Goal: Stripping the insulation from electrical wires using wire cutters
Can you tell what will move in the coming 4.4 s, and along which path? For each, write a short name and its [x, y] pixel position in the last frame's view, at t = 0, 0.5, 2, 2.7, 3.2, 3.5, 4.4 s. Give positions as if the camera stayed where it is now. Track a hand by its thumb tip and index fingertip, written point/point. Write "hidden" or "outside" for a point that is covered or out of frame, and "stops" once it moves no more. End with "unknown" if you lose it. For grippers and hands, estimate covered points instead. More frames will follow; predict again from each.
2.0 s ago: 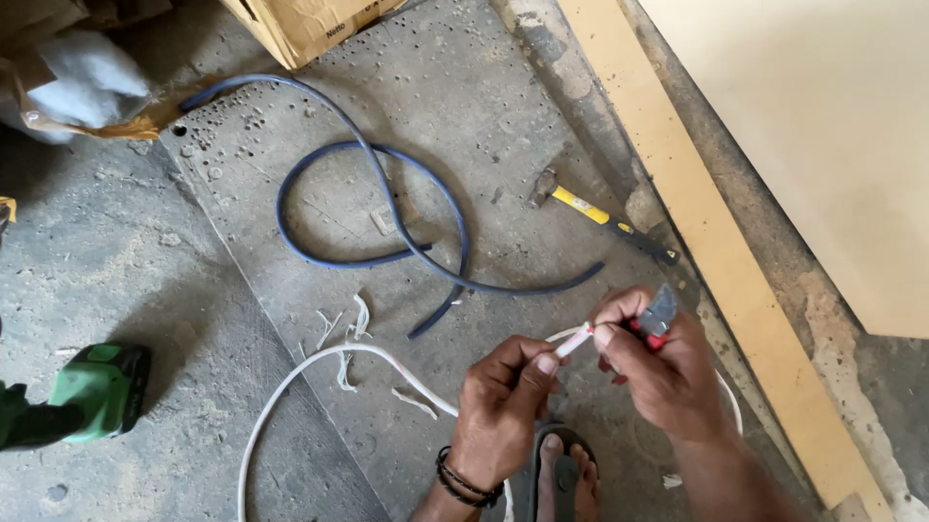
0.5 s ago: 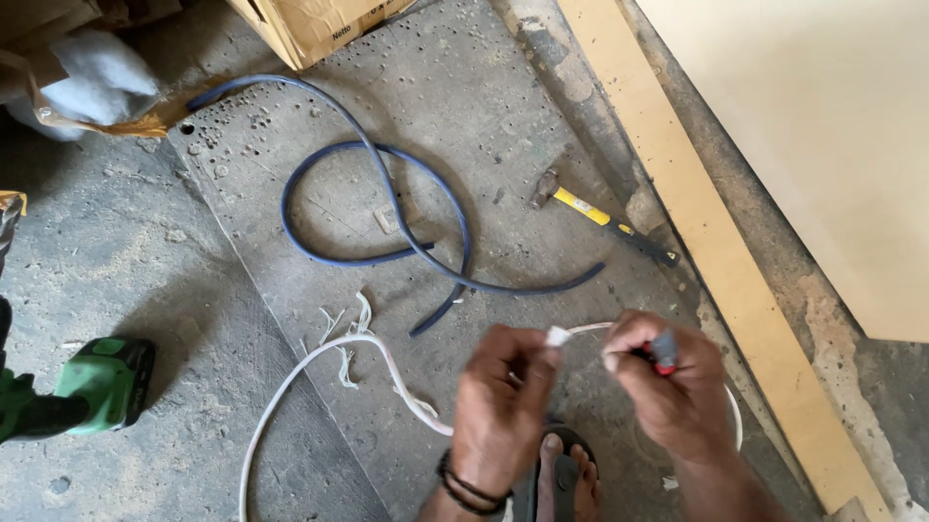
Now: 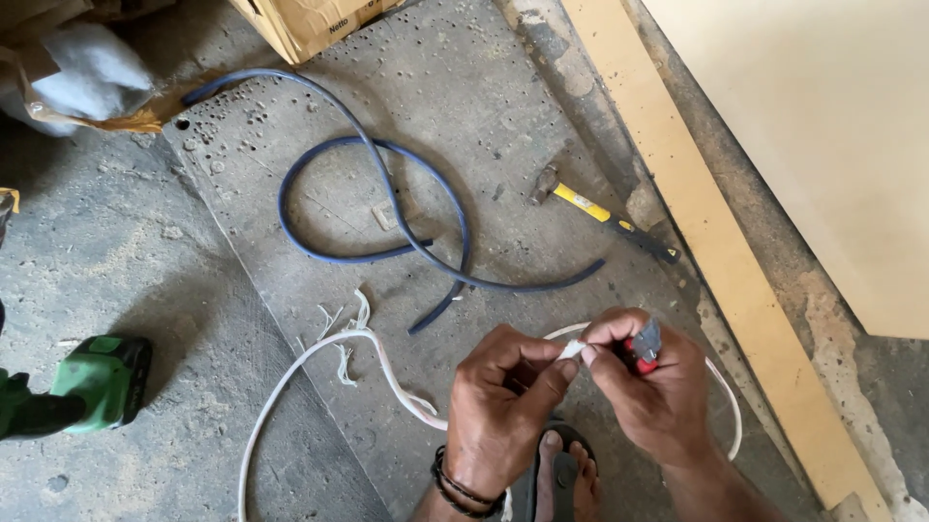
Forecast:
long white electrical cable: [353, 334] [352, 334] [361, 352] [371, 345] [368, 344] [370, 351] [387, 364]
red-handled cutter: [644, 354] [648, 358] [632, 362] [658, 338] [673, 339] [657, 345] [634, 354]
left hand: [569, 371]/[560, 364] [567, 370]/[554, 350] [543, 355]/[539, 359] [584, 384]/[592, 363] [578, 374]/[579, 352] [575, 368]/[583, 356] [561, 353]/[574, 361]
right hand: [586, 358]/[587, 353] [587, 369]/[584, 338] [581, 392]/[583, 346] [613, 347]/[615, 323] [636, 334]/[637, 323] [639, 340]/[635, 335] [626, 351]/[596, 315]

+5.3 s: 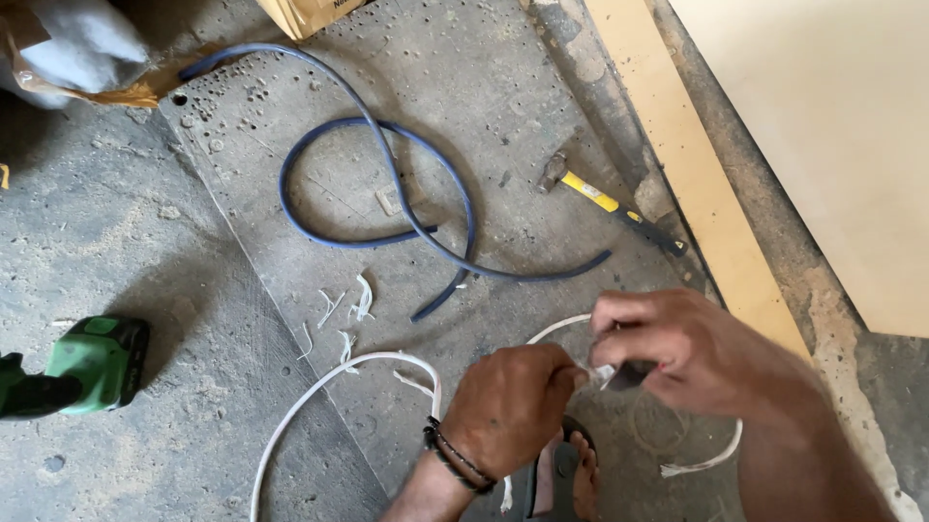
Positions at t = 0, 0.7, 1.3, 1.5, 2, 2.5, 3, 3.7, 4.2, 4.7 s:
long white electrical cable: [380, 355] [391, 356] [399, 358] [402, 353] [399, 353] [398, 359] [406, 354] [411, 387] stops
red-handled cutter: [630, 374] [663, 353] [629, 377] [617, 385] [607, 411] [602, 418] [648, 376] [700, 333] [669, 411] [671, 308]
left hand: [571, 375]/[565, 392] [583, 356]/[591, 337] [570, 350]/[579, 334] [587, 355]/[587, 333] [532, 314]/[559, 332] [519, 306]/[540, 322] [580, 370]/[572, 350] [618, 437]/[617, 429] [563, 343]/[561, 336] [582, 408]/[587, 362]
right hand: [606, 359]/[608, 373] [608, 350]/[603, 340] [587, 356]/[581, 343] [575, 368]/[572, 345] [566, 378]/[565, 367] [553, 404]/[560, 394] [609, 348]/[612, 341] [642, 365]/[646, 374] [616, 392]/[613, 386] [633, 322]/[629, 330]

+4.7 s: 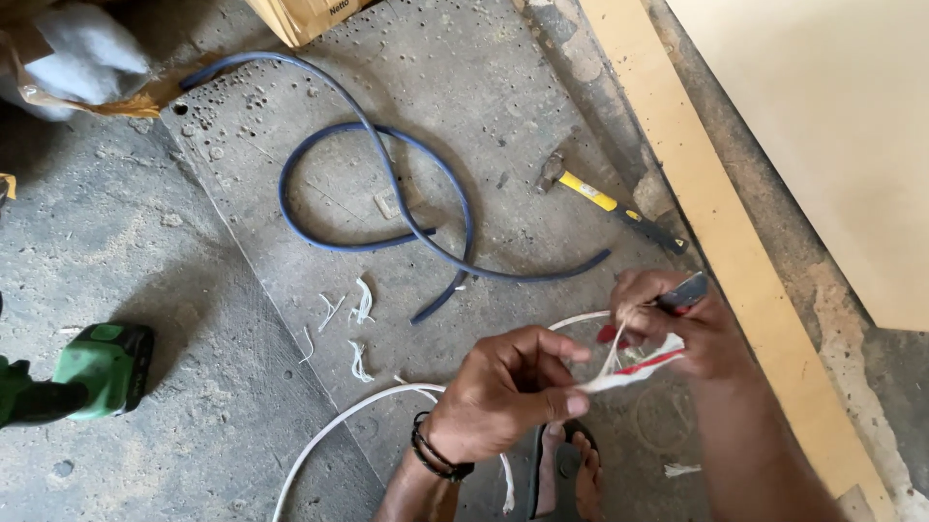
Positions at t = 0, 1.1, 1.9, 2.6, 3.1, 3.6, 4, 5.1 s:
long white electrical cable: [406, 387] [410, 388] [412, 385] [425, 387] [425, 384] stops
red-handled cutter: [668, 304] [702, 356] [592, 359] [612, 341] [658, 335] [675, 338] [684, 368] [733, 314]
left hand: [579, 406]/[585, 360] [542, 342]/[551, 316] [556, 346]/[556, 314] [566, 356]/[576, 329] [563, 363]/[574, 329] [581, 376]/[596, 347] [588, 362]/[593, 322] [585, 352]/[594, 328]
right hand: [631, 318]/[626, 327] [644, 355]/[641, 352] [592, 331]/[580, 320] [600, 319]/[595, 309] [656, 319]/[631, 288] [622, 357]/[609, 330] [659, 379]/[657, 343] [682, 330]/[663, 266]

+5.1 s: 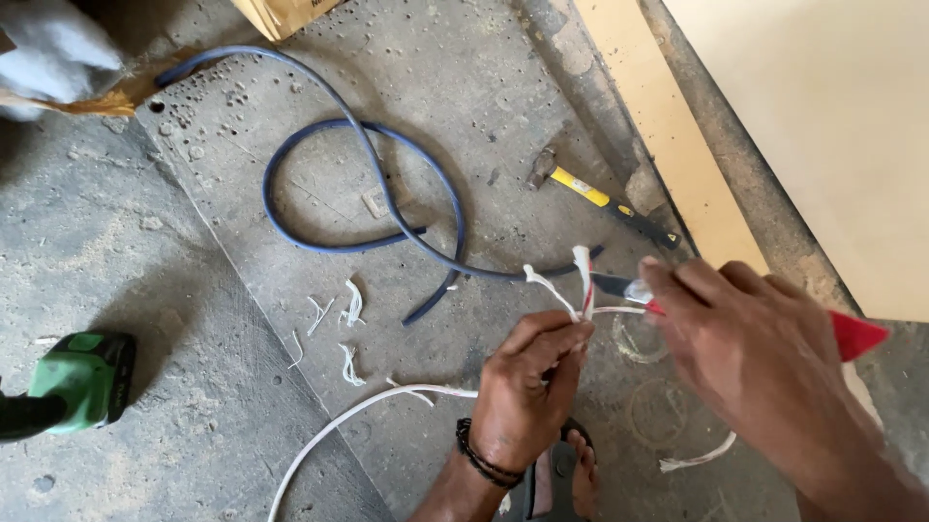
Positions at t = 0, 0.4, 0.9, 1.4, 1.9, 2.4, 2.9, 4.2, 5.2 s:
red-handled cutter: [726, 312] [658, 298] [655, 311] [641, 327] [635, 366] [644, 334] [651, 338] [650, 325] [604, 345]
left hand: [578, 354]/[588, 330] [586, 381]/[567, 329] [581, 354]/[580, 346] [582, 362]/[583, 357] [587, 362]/[584, 367] [579, 365]/[576, 367] [551, 338]/[560, 337] [566, 368]/[559, 361] [555, 357]/[572, 316]
right hand: [675, 329]/[656, 264] [621, 305]/[618, 291] [607, 327]/[614, 334] [618, 333]/[607, 313] [590, 360]/[602, 350] [613, 337]/[603, 319] [622, 337]/[616, 338] [598, 344]/[595, 269] [587, 328]/[591, 323]

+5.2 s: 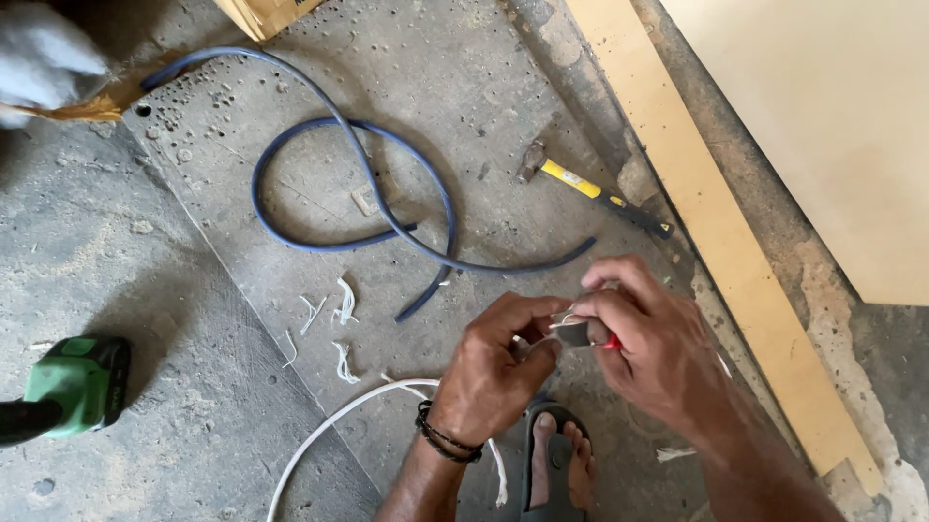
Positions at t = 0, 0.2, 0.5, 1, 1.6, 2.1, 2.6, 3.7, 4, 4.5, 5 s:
red-handled cutter: [601, 338] [589, 319] [624, 329] [653, 368] [676, 380] [663, 367] [649, 349] [633, 357] [629, 350] [616, 336] [591, 332]
left hand: [552, 351]/[568, 309] [554, 338]/[555, 331] [547, 331]/[550, 320] [544, 370]/[569, 341] [559, 375]/[600, 332] [552, 353]/[580, 317] [548, 336]/[568, 306] [541, 348]/[571, 301] [538, 343]/[569, 298] [545, 333]/[567, 300] [535, 324]/[561, 296]
right hand: [584, 320]/[587, 316] [573, 306]/[580, 307] [608, 336]/[583, 299] [662, 396]/[610, 355] [681, 403]/[622, 340] [644, 392]/[601, 324] [625, 357]/[593, 315] [658, 388]/[615, 308] [664, 378]/[607, 300] [634, 353]/[593, 301] [631, 330]/[591, 288]

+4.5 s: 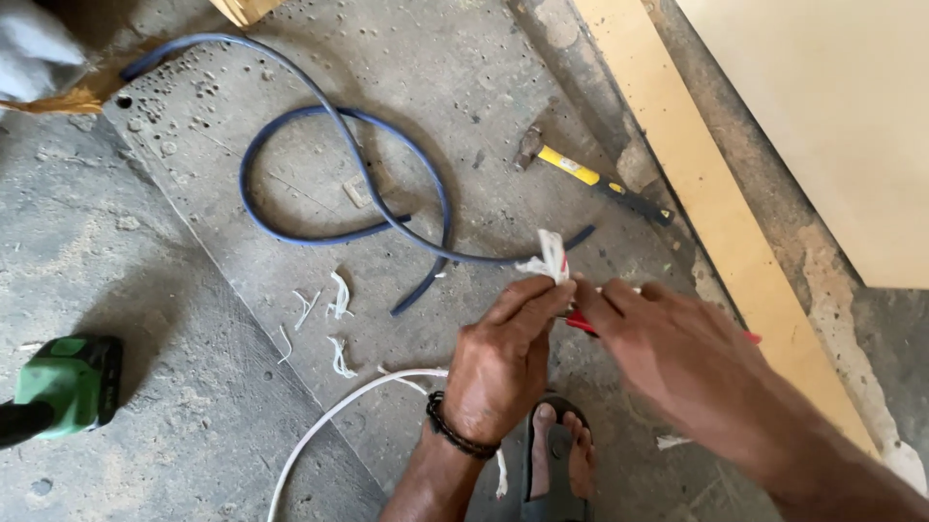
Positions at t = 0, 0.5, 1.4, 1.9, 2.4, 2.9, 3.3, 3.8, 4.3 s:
red-handled cutter: [617, 325] [591, 320] [677, 289] [602, 247] [630, 324] [664, 307] [625, 305] [596, 315] [611, 297]
left hand: [545, 323]/[567, 289] [535, 313]/[562, 285] [528, 326]/[537, 254] [551, 342]/[567, 318] [550, 334]/[573, 295] [533, 331]/[558, 293] [538, 328]/[552, 307] [529, 315]/[536, 300] [539, 317]/[565, 291]
right hand: [635, 341]/[594, 289] [633, 318]/[592, 276] [631, 314]/[640, 299] [548, 283]/[562, 262] [631, 342]/[640, 314] [675, 332]/[676, 319] [589, 305]/[592, 295] [578, 312]/[579, 301] [585, 299]/[595, 295]

